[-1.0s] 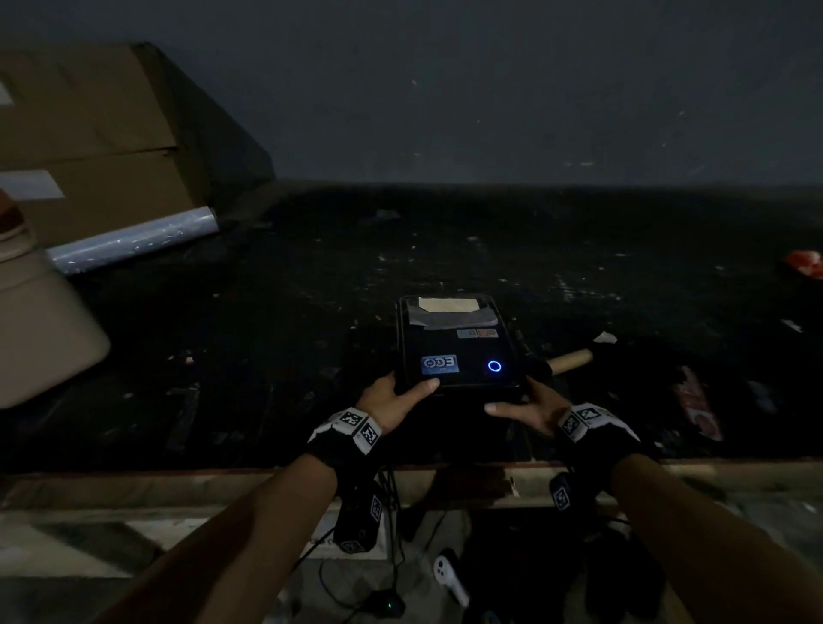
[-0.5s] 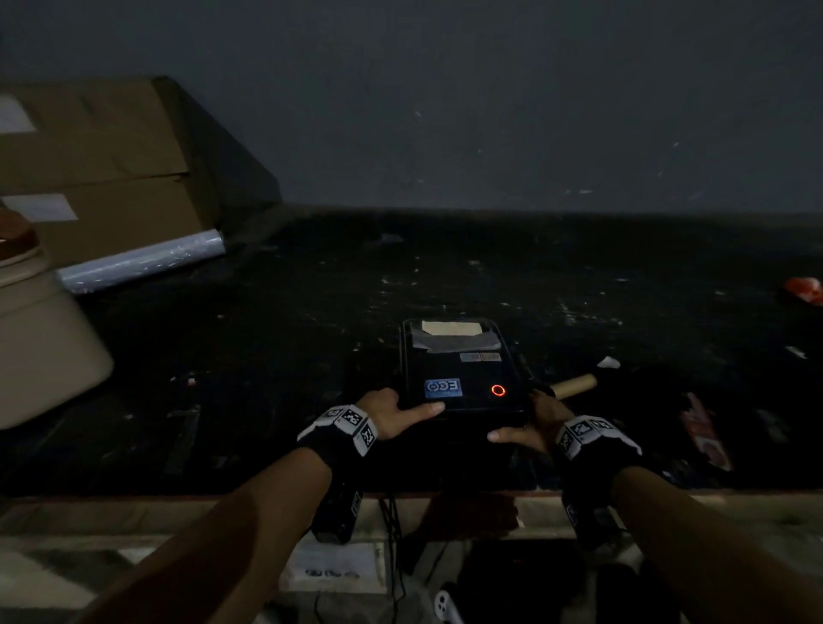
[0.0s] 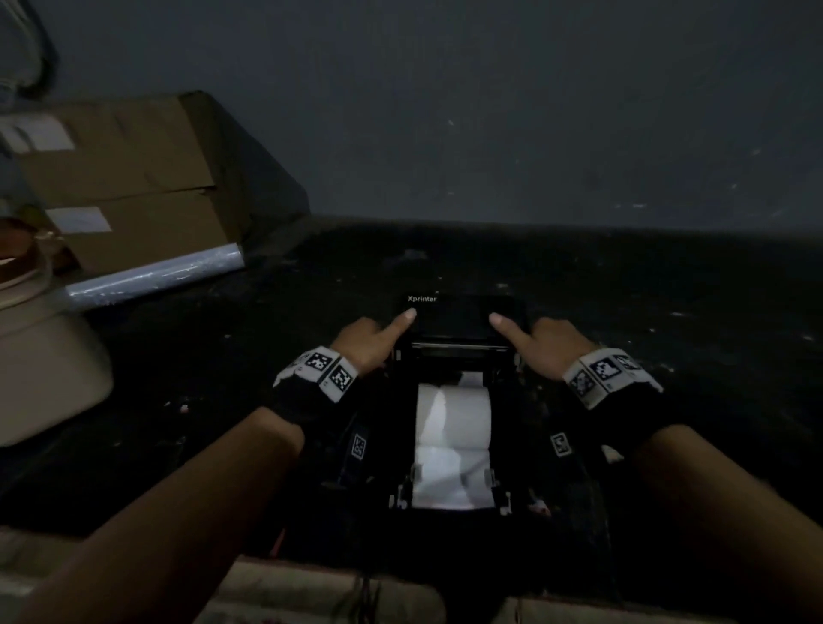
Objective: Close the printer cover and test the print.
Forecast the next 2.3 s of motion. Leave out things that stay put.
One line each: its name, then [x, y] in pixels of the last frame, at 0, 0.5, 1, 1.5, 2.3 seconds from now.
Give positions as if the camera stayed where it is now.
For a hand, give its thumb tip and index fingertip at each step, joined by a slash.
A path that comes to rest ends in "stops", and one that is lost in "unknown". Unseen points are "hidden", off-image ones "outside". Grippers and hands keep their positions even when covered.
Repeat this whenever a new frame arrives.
black label printer cover: [457, 327] [456, 306] stops
white label paper roll: [454, 416] [460, 409] [455, 412] [465, 361] [696, 485]
left hand: [412, 311]/[394, 358] [434, 402]/[423, 382] [435, 414]/[416, 381] [447, 353]/[432, 313] [660, 424]/[641, 404]
right hand: [492, 319]/[520, 359] [475, 434]/[485, 401] [455, 436]/[475, 400] [478, 381]/[498, 346] [725, 464]/[735, 474]

